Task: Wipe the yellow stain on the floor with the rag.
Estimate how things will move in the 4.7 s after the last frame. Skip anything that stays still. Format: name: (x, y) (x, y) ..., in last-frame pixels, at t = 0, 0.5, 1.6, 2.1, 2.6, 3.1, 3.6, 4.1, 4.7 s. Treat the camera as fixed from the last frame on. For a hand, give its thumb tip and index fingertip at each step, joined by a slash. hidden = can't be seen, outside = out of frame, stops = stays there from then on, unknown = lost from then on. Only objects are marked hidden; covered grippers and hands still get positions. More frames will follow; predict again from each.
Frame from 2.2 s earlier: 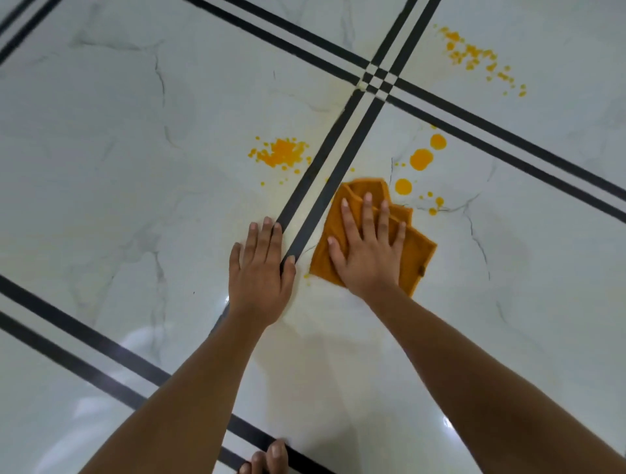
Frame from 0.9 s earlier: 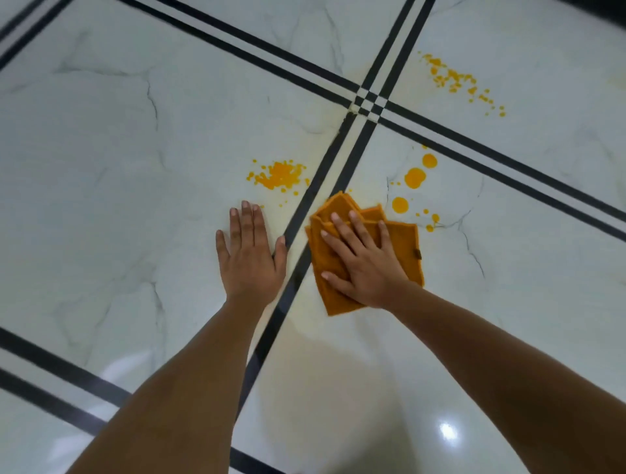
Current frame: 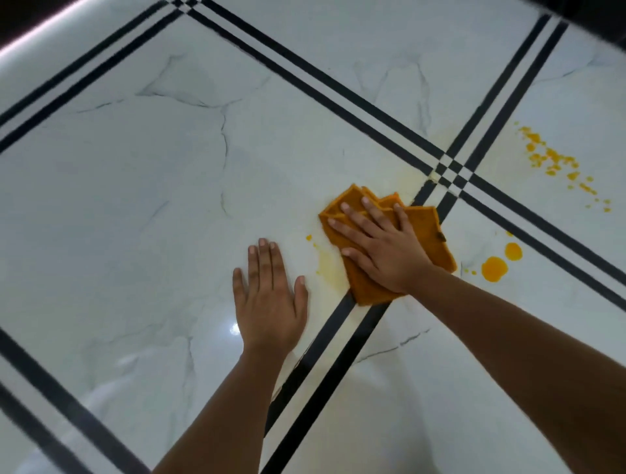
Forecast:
orange rag: (387, 244) (358, 258) (505, 281) (492, 240) (480, 249) (485, 274) (480, 254) (449, 225) (506, 207)
left hand: (296, 276)/(268, 248) (300, 279)/(268, 256) (520, 282)/(487, 242) (535, 266)/(504, 217) (525, 277)/(492, 228) (519, 313)/(499, 257) (519, 288)/(489, 232) (477, 252)/(466, 206) (544, 234)/(523, 186)
right hand: (346, 244)/(334, 213) (313, 265)/(302, 231) (562, 272)/(551, 242) (570, 265)/(562, 238) (560, 271)/(558, 245) (560, 273)/(559, 245) (562, 271)/(560, 244) (509, 246)/(516, 225) (606, 225)/outside

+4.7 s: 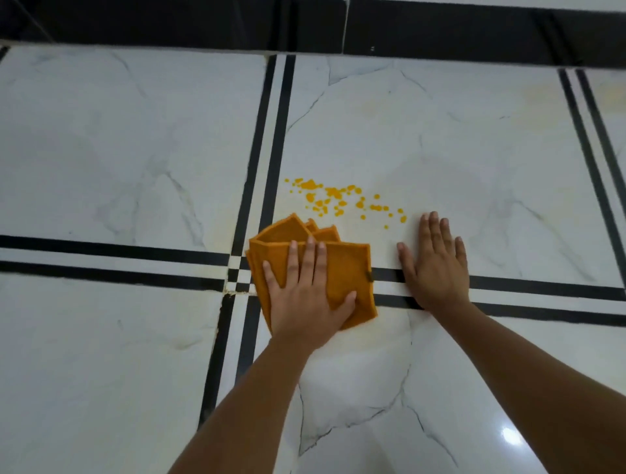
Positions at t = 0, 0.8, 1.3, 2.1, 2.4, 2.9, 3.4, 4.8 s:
orange rag: (312, 276) (336, 214) (339, 210) (384, 221) (398, 229) (375, 221) (407, 252) (374, 253)
left hand: (355, 287)/(320, 242) (370, 219)/(340, 181) (378, 213)/(343, 179) (418, 208)/(370, 187) (435, 219)/(384, 199) (406, 205)/(358, 189) (443, 239)/(392, 219) (343, 282)/(296, 274)
right hand: (403, 244)/(430, 214) (407, 242)/(430, 214) (416, 228)/(432, 206) (457, 215)/(451, 193) (464, 218)/(452, 200) (462, 223)/(451, 196) (467, 222)/(451, 194) (342, 271)/(320, 243)

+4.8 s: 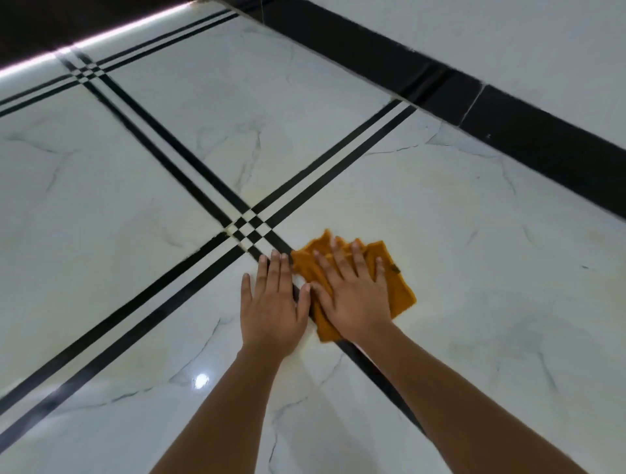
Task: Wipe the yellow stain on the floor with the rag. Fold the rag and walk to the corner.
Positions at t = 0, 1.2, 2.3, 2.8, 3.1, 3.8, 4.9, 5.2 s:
orange rag: (353, 285) outside (556, 450) outside outside outside outside outside
left hand: (307, 283)/(282, 255) outside/(250, 455) outside/(465, 401) outside/(584, 368) outside outside outside outside
right hand: (314, 276)/(318, 246) outside/(301, 421) (527, 467)/(496, 408) outside/(619, 319) outside outside outside outside

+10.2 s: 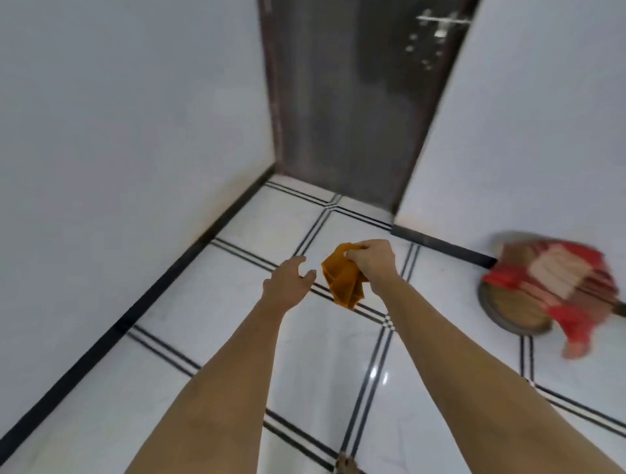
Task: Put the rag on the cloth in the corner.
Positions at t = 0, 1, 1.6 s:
orange rag: (344, 275) outside (575, 269)
left hand: (315, 271)/(304, 257) (607, 219)/(596, 217) (563, 263)/(557, 259)
right hand: (347, 255)/(348, 253) outside (579, 276)/(578, 282)

